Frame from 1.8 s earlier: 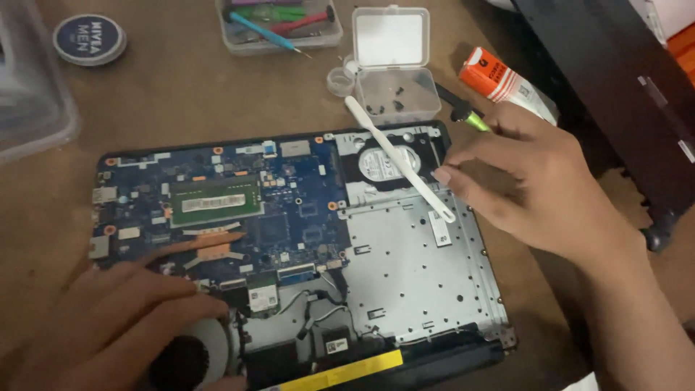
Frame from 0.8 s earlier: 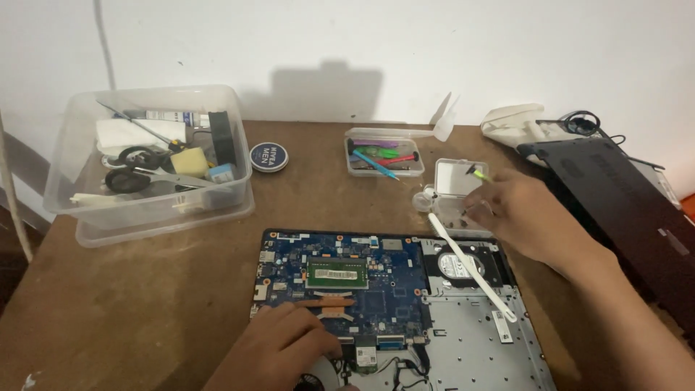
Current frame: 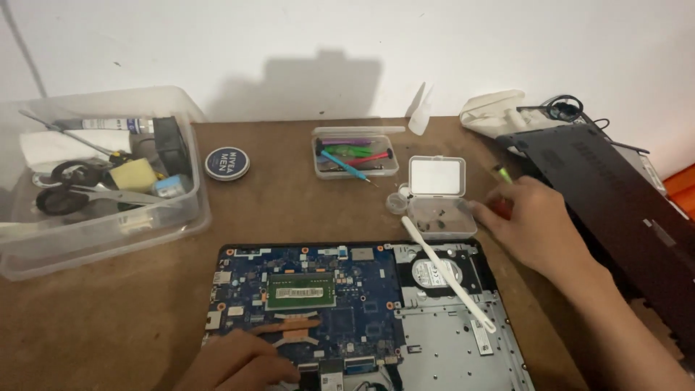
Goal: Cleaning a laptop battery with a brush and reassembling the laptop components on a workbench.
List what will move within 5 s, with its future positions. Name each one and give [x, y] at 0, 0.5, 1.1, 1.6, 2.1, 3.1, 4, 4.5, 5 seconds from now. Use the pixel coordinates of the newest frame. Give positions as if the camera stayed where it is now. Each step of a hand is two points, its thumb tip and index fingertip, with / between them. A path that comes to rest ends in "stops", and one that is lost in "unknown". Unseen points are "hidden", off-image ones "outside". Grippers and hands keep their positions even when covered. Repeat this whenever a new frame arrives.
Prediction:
small clear hinged screw box: [440, 199] [456, 191] [339, 326] stops
lime green precision screwdriver: [505, 175] [513, 175] [413, 295] [439, 273] [465, 291] [458, 288] [442, 322] [402, 324] [374, 327]
left hand: [293, 383]/[304, 370] outside/[298, 365] outside/[286, 343] outside/[286, 332] outside/[297, 327] outside/[292, 333] outside/[296, 333] outside/[295, 334] outside/[292, 328]
right hand: [466, 209]/[483, 215] [485, 209]/[497, 220] [392, 339]/[402, 346] [414, 324]/[398, 308] [458, 288]/[448, 288] [450, 280]/[446, 313] [427, 323]/[423, 342] [394, 337]/[404, 287] [370, 335]/[391, 289]

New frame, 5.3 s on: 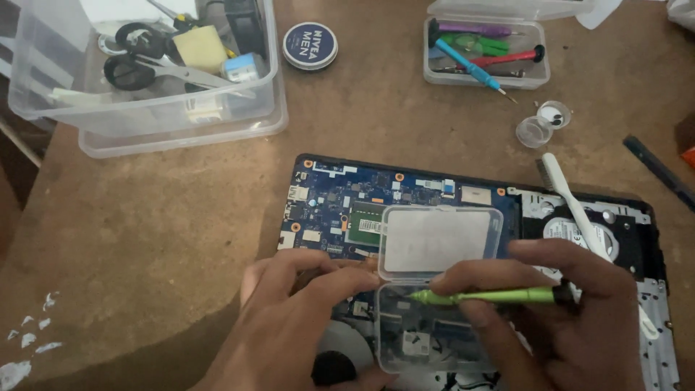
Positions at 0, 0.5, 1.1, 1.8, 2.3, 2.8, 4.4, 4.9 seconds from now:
lime green precision screwdriver: [486, 295] [483, 314] [528, 303] [536, 318] [558, 346] [561, 389] outside outside
left hand: [390, 372]/[377, 272] [387, 370]/[376, 276] [392, 382]/[383, 272] outside outside outside unknown
right hand: [481, 308]/[525, 258] [468, 322]/[514, 268] [523, 308]/[558, 237] [558, 318]/[566, 238] [552, 326]/[516, 315] [579, 379]/[524, 344] outside outside

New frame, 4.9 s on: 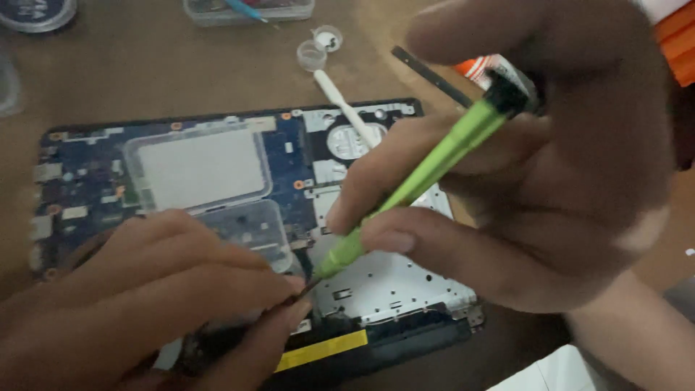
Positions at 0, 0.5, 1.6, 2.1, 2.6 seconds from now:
lime green precision screwdriver: [413, 185] [430, 197] hidden outside hidden
black laptop bottom cover: [679, 163] [679, 163] [592, 81] [606, 76] [549, 86]
right hand: [370, 266]/[392, 178] [368, 247]/[371, 215] outside outside outside

